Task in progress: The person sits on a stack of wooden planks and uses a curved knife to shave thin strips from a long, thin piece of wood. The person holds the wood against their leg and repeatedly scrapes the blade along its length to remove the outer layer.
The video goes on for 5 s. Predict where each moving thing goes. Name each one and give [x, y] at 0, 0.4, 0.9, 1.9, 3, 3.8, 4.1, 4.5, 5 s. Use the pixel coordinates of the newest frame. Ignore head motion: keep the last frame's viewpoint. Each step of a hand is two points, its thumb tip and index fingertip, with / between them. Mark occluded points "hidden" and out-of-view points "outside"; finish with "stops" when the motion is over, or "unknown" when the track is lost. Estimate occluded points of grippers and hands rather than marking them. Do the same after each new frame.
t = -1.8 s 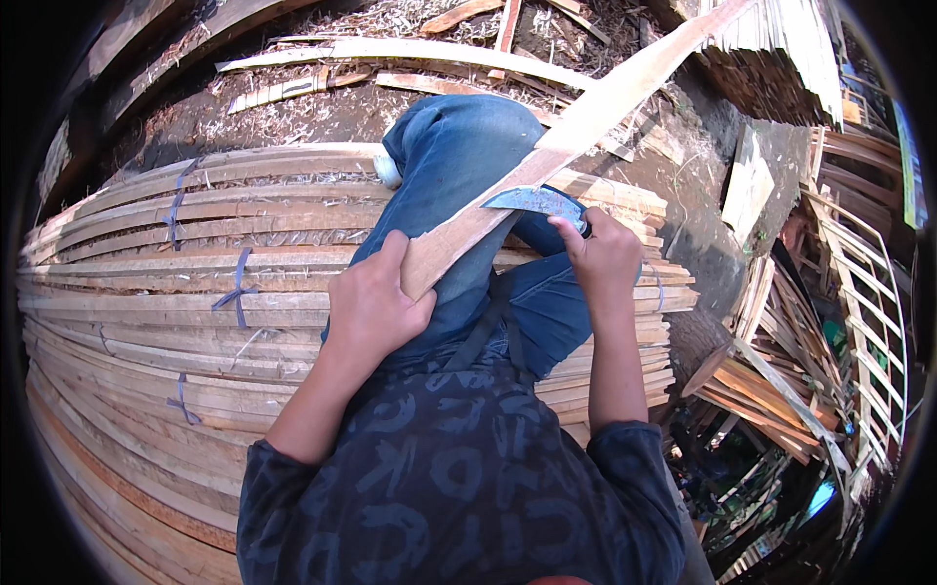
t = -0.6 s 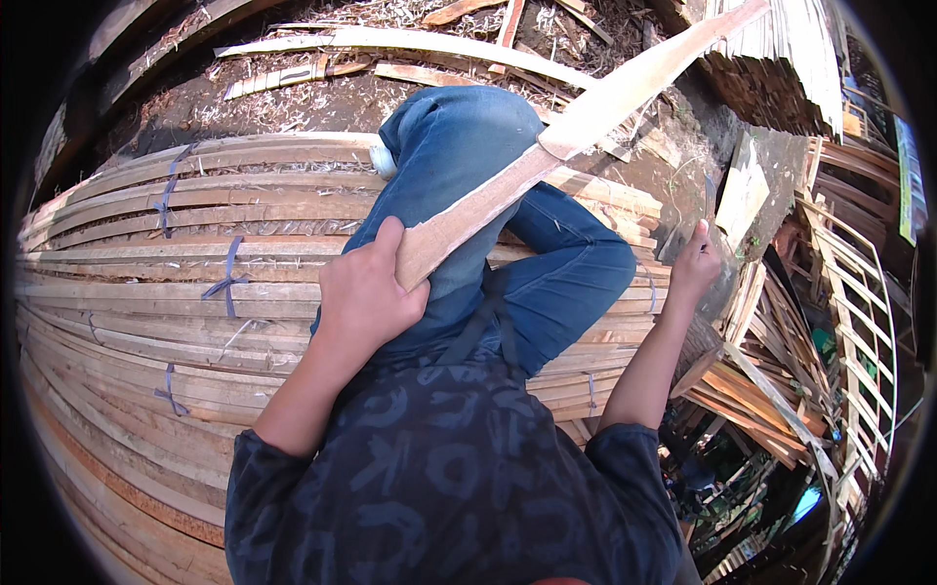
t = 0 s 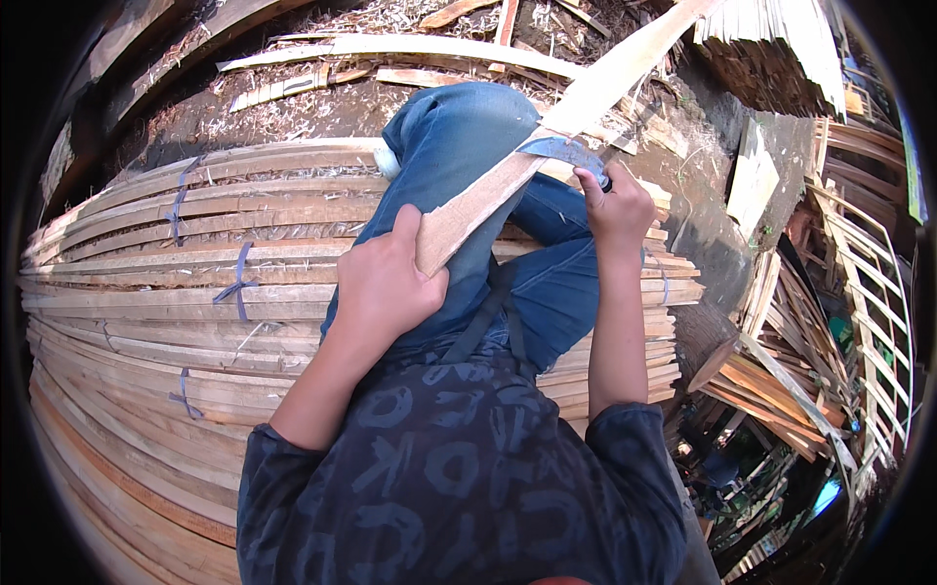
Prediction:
long thin wooden slat: [550, 132] [550, 132] [548, 133] [545, 139] [521, 158] [500, 154] [496, 172] [457, 190] [443, 200]
curved knife with wooden handle: [574, 152] [717, 207] [514, 186] [512, 215] [569, 169] [705, 181] [595, 195] [520, 185] [495, 190]
left hand: [433, 269]/[407, 234] [419, 275]/[394, 237] [438, 259]/[397, 229] [447, 260]/[403, 233] [445, 264]/[407, 233] [437, 258]/[397, 227] [432, 262]/[401, 227] [413, 267]/[394, 234] [402, 269]/[394, 229]
right hand: [569, 169]/[605, 185] [709, 228]/[694, 253] [519, 220]/[535, 226] [528, 255]/[542, 252] [580, 219]/[601, 232] [701, 218]/[700, 232] [580, 235]/[586, 232] [516, 232]/[527, 230] [502, 224]/[526, 234]

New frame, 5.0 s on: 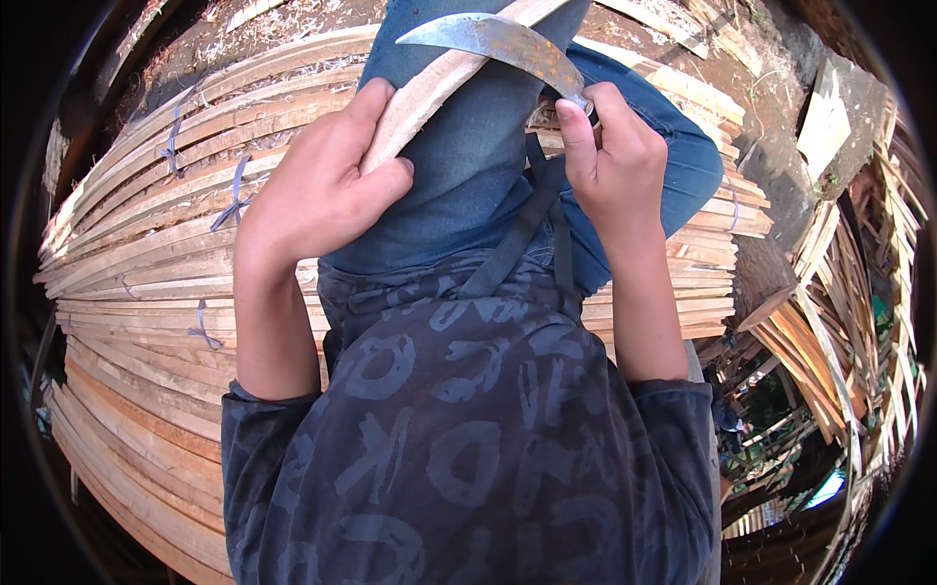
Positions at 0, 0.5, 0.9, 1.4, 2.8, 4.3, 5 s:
long thin wooden slat: [457, 67] [462, 63] [475, 51] [473, 45] [510, 28] [483, 44] [503, 29]
curved knife with wooden handle: [536, 54] [553, 45] [660, 15] [620, 33] [664, 0] [534, 20] outside
left hand: [397, 166]/[389, 112] [401, 158]/[385, 124] [401, 157]/[387, 126] [381, 163]/[381, 133] [395, 156]/[405, 112] [412, 149]/[422, 119] [421, 148]/[430, 133]
right hand: [547, 101]/[583, 118] [566, 85]/[603, 96] [651, 62]/[654, 86] [621, 83]/[634, 106] [653, 28]/[671, 50] [550, 67]/[597, 79] [585, 45]/[627, 64]

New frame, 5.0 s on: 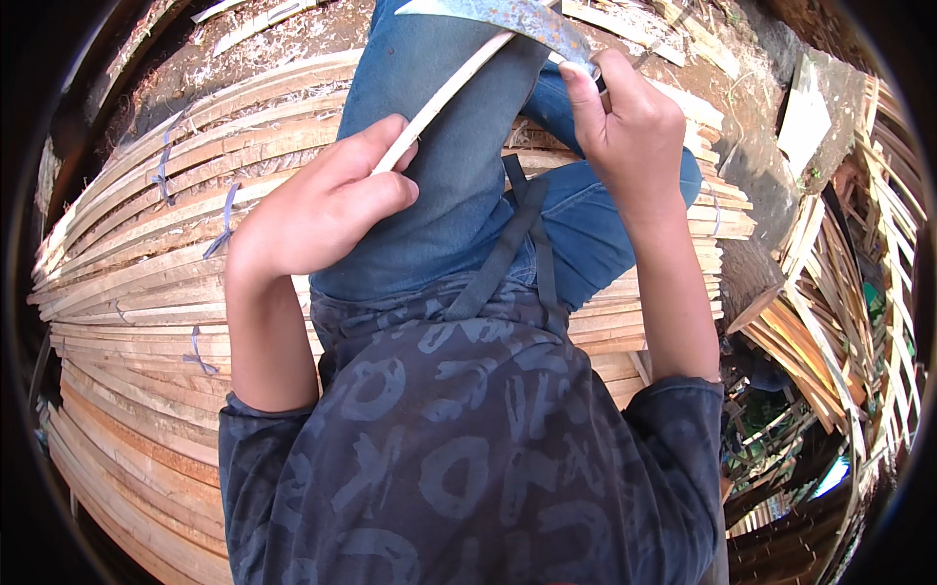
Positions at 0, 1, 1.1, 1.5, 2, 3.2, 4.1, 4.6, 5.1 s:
long thin wooden slat: [477, 61] [454, 70] [452, 75] [442, 107] [434, 130] [453, 123] [450, 140] [451, 136] [470, 106]
curved knife with wooden handle: [536, 22] [526, 54] [511, 59] [478, 80] [472, 97] [504, 92] [492, 110] [512, 109] [545, 86]
left hand: [404, 182]/[412, 164] [347, 233]/[378, 232] [345, 240]/[382, 239] [382, 216]/[389, 215] [390, 207]/[363, 235] [410, 198]/[381, 229] [419, 196]/[389, 222] stops
right hand: [557, 70]/[598, 86] [534, 99]/[553, 135] [521, 105]/[543, 141] [495, 127]/[553, 149] [494, 133]/[550, 140] [529, 128]/[579, 149] [513, 159]/[558, 173] [532, 143]/[576, 162] [557, 138]/[594, 169]

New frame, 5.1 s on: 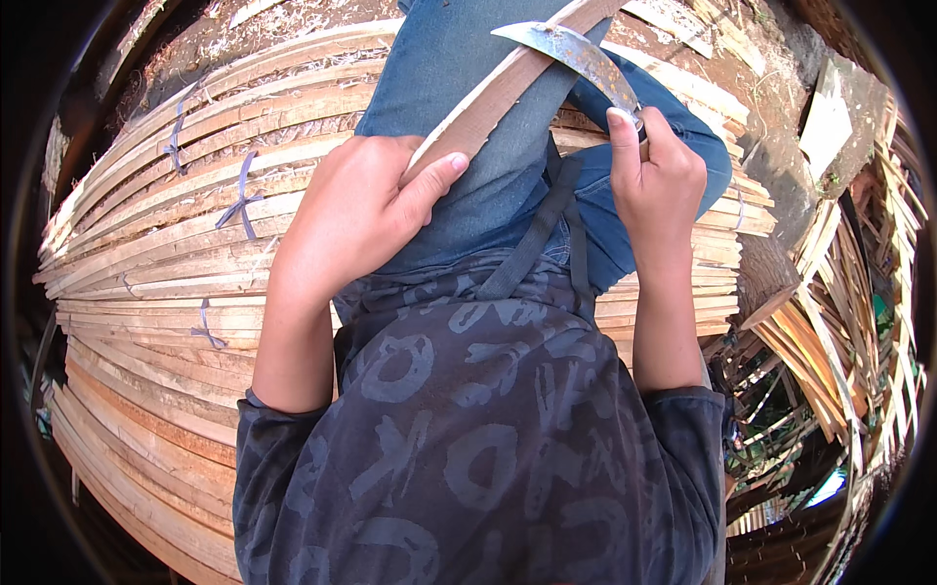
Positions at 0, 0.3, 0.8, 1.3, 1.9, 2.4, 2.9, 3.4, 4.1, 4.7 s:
long thin wooden slat: [515, 73] [502, 93] [511, 66] [497, 67] [495, 75] [516, 66] [505, 66] [500, 65] [496, 67] [500, 58]
curved knife with wooden handle: [591, 61] [543, 68] [831, 130] [557, 54] [555, 52] [791, 44] [593, 31] [564, 41] [564, 41] [726, 12]
left hand: [458, 160]/[418, 193] [458, 159]/[417, 189] [438, 160]/[406, 195] [442, 162]/[408, 194] [445, 162]/[410, 188] [443, 170]/[401, 204] [436, 163]/[405, 197] [438, 163]/[407, 197] [436, 167]/[402, 194] [425, 169]/[398, 193]
right hand: [602, 114]/[636, 149] [563, 115]/[611, 135] [811, 143]/[793, 152] [570, 101]/[599, 131] [552, 84]/[614, 112] [772, 63]/[759, 102] [584, 101]/[615, 90] [598, 114]/[628, 93] [600, 88]/[621, 69] [717, 34]/[715, 43]

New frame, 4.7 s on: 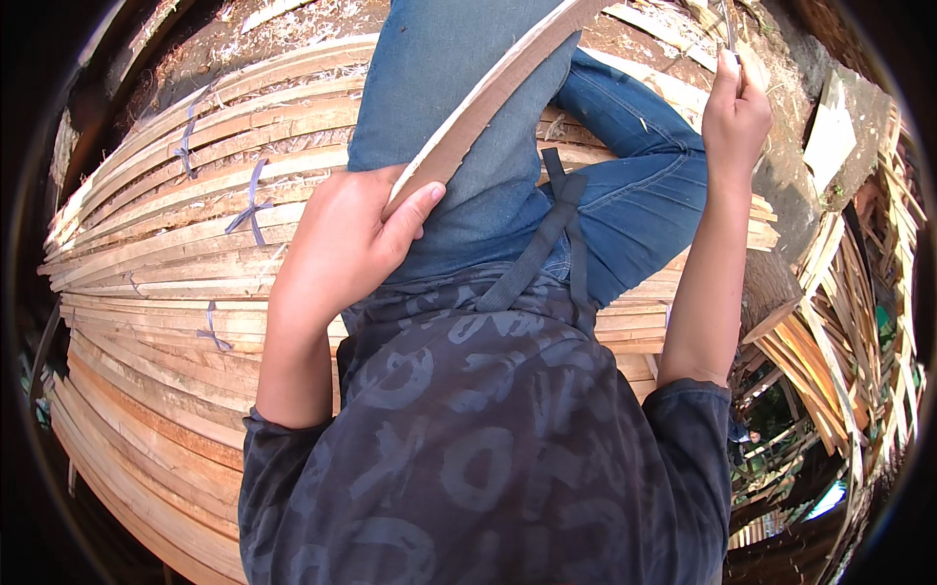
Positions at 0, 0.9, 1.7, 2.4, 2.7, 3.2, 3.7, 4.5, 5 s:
long thin wooden slat: [505, 76] [615, 21] [600, 19] [552, 59] [557, 57] [564, 53] [530, 74] [516, 84] [501, 98]
curved knife with wooden handle: [728, 26] [762, 13] [549, 120] [554, 115] [558, 112] [570, 110] [728, 111] [783, 105] [553, 91]
left hand: [432, 185]/[405, 207] [397, 198]/[400, 159] [446, 167]/[427, 171] [460, 172]/[438, 170] [462, 173]/[438, 170] [466, 170]/[439, 172] [465, 173]/[439, 173] [459, 173]/[433, 173] [458, 170]/[432, 181]
right hand: [719, 50]/[717, 58] outside/[689, 21] [563, 179]/[580, 187] [571, 176]/[602, 191] [578, 171]/[602, 177] [584, 166]/[608, 169] [710, 161]/[710, 176] [767, 148]/[753, 165] [565, 148]/[601, 163]

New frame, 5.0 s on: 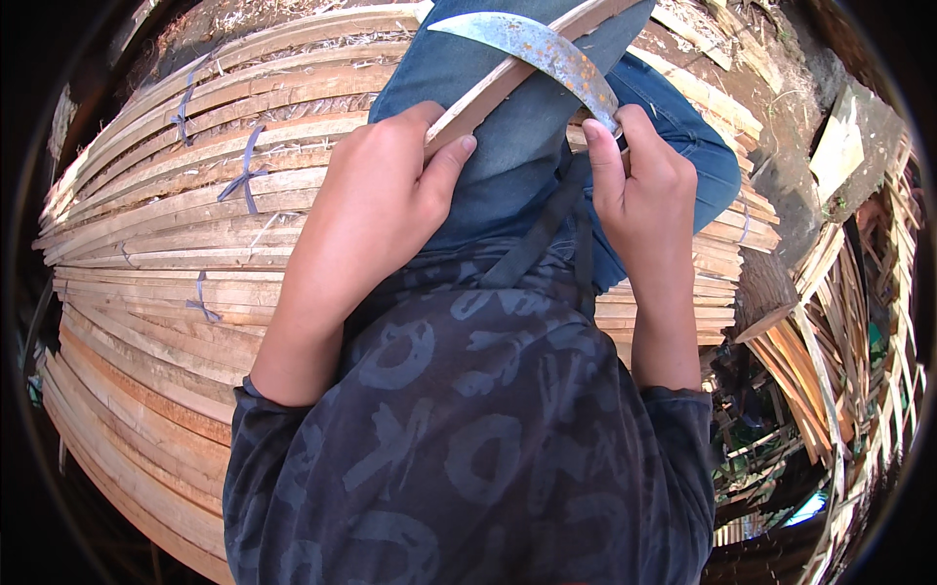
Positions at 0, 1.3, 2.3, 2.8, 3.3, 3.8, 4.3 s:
long thin wooden slat: [515, 70] [564, 46] [543, 57] [561, 47] [550, 50] [548, 49] [562, 48]
curved knife with wooden handle: [571, 67] [708, 43] [616, 56] [645, 46] [710, 51] [696, 36] [695, 27]
right hand: [579, 126]/[615, 145] [701, 100]/[703, 124] [628, 123]/[647, 95] [663, 117]/[680, 97] [703, 125]/[726, 110] [693, 92]/[712, 75] [691, 88]/[713, 72]

